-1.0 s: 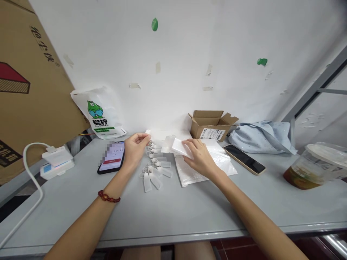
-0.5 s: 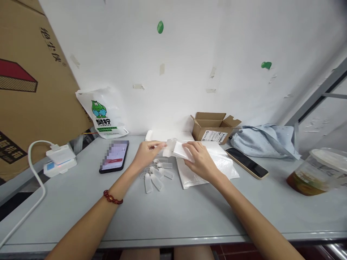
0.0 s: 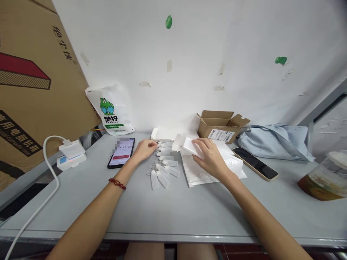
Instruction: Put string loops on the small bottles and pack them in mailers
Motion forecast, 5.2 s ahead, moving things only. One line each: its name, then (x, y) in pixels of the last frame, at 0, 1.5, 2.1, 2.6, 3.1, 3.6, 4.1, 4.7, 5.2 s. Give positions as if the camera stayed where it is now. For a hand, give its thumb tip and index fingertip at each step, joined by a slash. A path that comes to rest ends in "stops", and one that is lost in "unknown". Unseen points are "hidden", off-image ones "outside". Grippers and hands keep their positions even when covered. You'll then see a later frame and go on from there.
white bubble mailer: (206, 152) (207, 152) (206, 152) (196, 150) (199, 153) (208, 150) (221, 162) (214, 163) (215, 163)
small clear bottle with loop: (166, 144) (169, 142) (177, 144) hidden hidden hidden hidden hidden hidden
left hand: (158, 147)/(159, 148) (160, 137)/(158, 139) (178, 146)/(175, 147) (177, 146)/(171, 147) (179, 151)/(171, 144) (176, 154)/(183, 148) (190, 159)/(187, 163) (189, 168)/(187, 168) (187, 164)/(189, 162)
right hand: (195, 153)/(192, 143) (196, 154)/(192, 143) (193, 156)/(189, 142) (190, 160)/(184, 144) (195, 158)/(181, 145) (199, 151)/(192, 151) (196, 147)/(204, 147) (199, 146)/(201, 149) (196, 150)/(198, 155)

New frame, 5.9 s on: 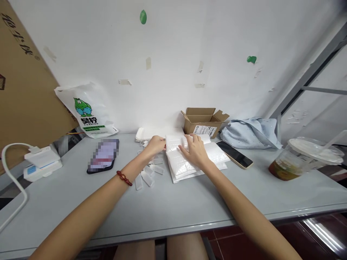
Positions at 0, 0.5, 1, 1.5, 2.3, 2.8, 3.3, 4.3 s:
white bubble mailer: (197, 156) (198, 158) (191, 164) stops
white bubble mailer: (160, 133) (160, 133) (162, 132) (162, 132) (159, 137) (177, 139) (178, 142) (192, 148)
left hand: (169, 144)/(169, 145) (166, 145)/(167, 138) (158, 137)/(159, 137) (154, 129)/(154, 131) (151, 146)/(154, 144) (161, 155)/(168, 148) (153, 145)/(153, 141) (150, 159)/(151, 160)
right hand: (180, 146)/(184, 137) (178, 145)/(182, 140) (171, 154)/(178, 151) (173, 150)/(180, 146) (176, 147)/(172, 141) (181, 146)/(173, 136) (183, 150)/(169, 137) (179, 150)/(177, 137)

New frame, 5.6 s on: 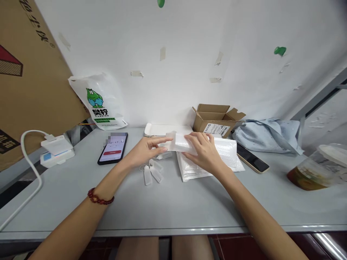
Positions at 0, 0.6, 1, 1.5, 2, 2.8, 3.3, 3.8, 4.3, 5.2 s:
white bubble mailer: (203, 147) (202, 148) (200, 148) (201, 147) (204, 145) (201, 148) (201, 147) (201, 148) (199, 148) (190, 148)
small clear bottle with loop: (156, 174) (161, 158) (166, 145) hidden hidden hidden hidden hidden hidden hidden
small clear bottle with loop: (157, 166) (157, 166) (157, 166) (157, 166) (158, 160) (162, 148) (170, 148) (170, 148) hidden hidden
left hand: (167, 146)/(170, 142) (155, 149)/(154, 150) (166, 144)/(164, 142) (150, 159)/(152, 157) (150, 158)/(149, 159) (164, 146)/(162, 147) (169, 147)/(168, 147) (168, 144)/(165, 144) (168, 148)/(168, 145) (172, 155)/(172, 148)
right hand: (185, 150)/(185, 138) (186, 151)/(185, 138) (189, 151)/(183, 139) (191, 147)/(186, 136) (194, 145)/(190, 133) (191, 150)/(184, 139) (189, 152)/(182, 143) (188, 151)/(182, 142) (188, 151)/(183, 141) (187, 157)/(176, 140)

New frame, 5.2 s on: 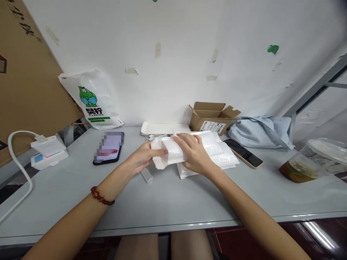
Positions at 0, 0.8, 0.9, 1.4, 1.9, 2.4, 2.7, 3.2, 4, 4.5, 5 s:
white bubble mailer: (187, 147) (188, 148) (188, 148) (193, 143) (204, 141) (197, 139) (198, 137) (200, 136) stops
left hand: (169, 154)/(169, 147) (170, 149)/(169, 146) (170, 148)/(169, 147) (161, 136)/(161, 145) (172, 147)/(175, 150) (175, 144)/(175, 142) (174, 141)/(175, 140) (172, 149)/(179, 137) (139, 140)/(149, 136) stops
right hand: (184, 155)/(173, 138) (182, 157)/(170, 142) (181, 158)/(169, 143) (183, 147)/(173, 146) (191, 141)/(181, 140) (189, 141)/(188, 138) (192, 143)/(189, 139) (203, 140)/(199, 143) (196, 140)/(189, 137) stops

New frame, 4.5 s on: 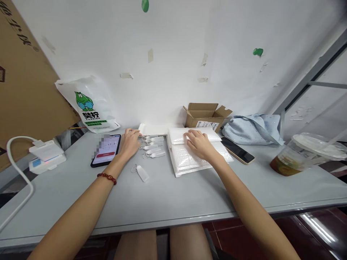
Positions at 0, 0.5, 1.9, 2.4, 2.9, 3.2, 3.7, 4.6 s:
white bubble mailer: (162, 129) (162, 130) (173, 132) (178, 139) (185, 148) (187, 145) stops
small clear bottle with loop: (143, 173) (143, 173) (143, 173) (143, 173) (143, 173) (143, 173) (141, 173) (157, 145)
left hand: (136, 140)/(143, 136) (135, 140)/(144, 135) (146, 140)/(154, 137) (156, 140)/(155, 138) (162, 148)/(163, 145) (152, 153)/(154, 154) (140, 173)/(142, 173) (162, 146)/(166, 142)
right hand: (189, 140)/(184, 138) (189, 141)/(184, 138) (184, 141)/(176, 133) (179, 149)/(167, 141) (172, 161)/(165, 138) (174, 157)/(167, 139) (177, 148)/(174, 130) (175, 150)/(173, 131)

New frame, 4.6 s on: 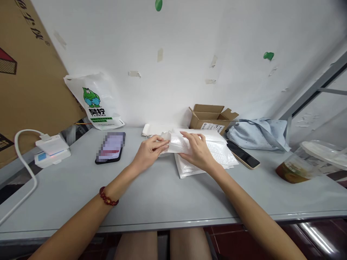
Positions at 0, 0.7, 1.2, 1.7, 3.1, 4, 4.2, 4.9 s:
white bubble mailer: (195, 148) (204, 146) (204, 145) (201, 146) (195, 151) (200, 151) (201, 151) (210, 153)
small clear bottle with loop: hidden (161, 150) (164, 143) (163, 142) hidden hidden hidden hidden
left hand: (169, 146)/(172, 142) (159, 149)/(157, 147) (159, 148)/(157, 152) (156, 134)/(155, 133) (169, 146)/(164, 151) (167, 153)/(176, 143) (169, 153)/(180, 144) (185, 153)/(181, 149)
right hand: (180, 151)/(179, 131) (190, 142)/(189, 128) (190, 144)/(188, 131) (187, 147)/(184, 135) (183, 150)/(175, 140) (184, 150)/(177, 151) (186, 149)/(177, 150) (196, 139)/(188, 142)

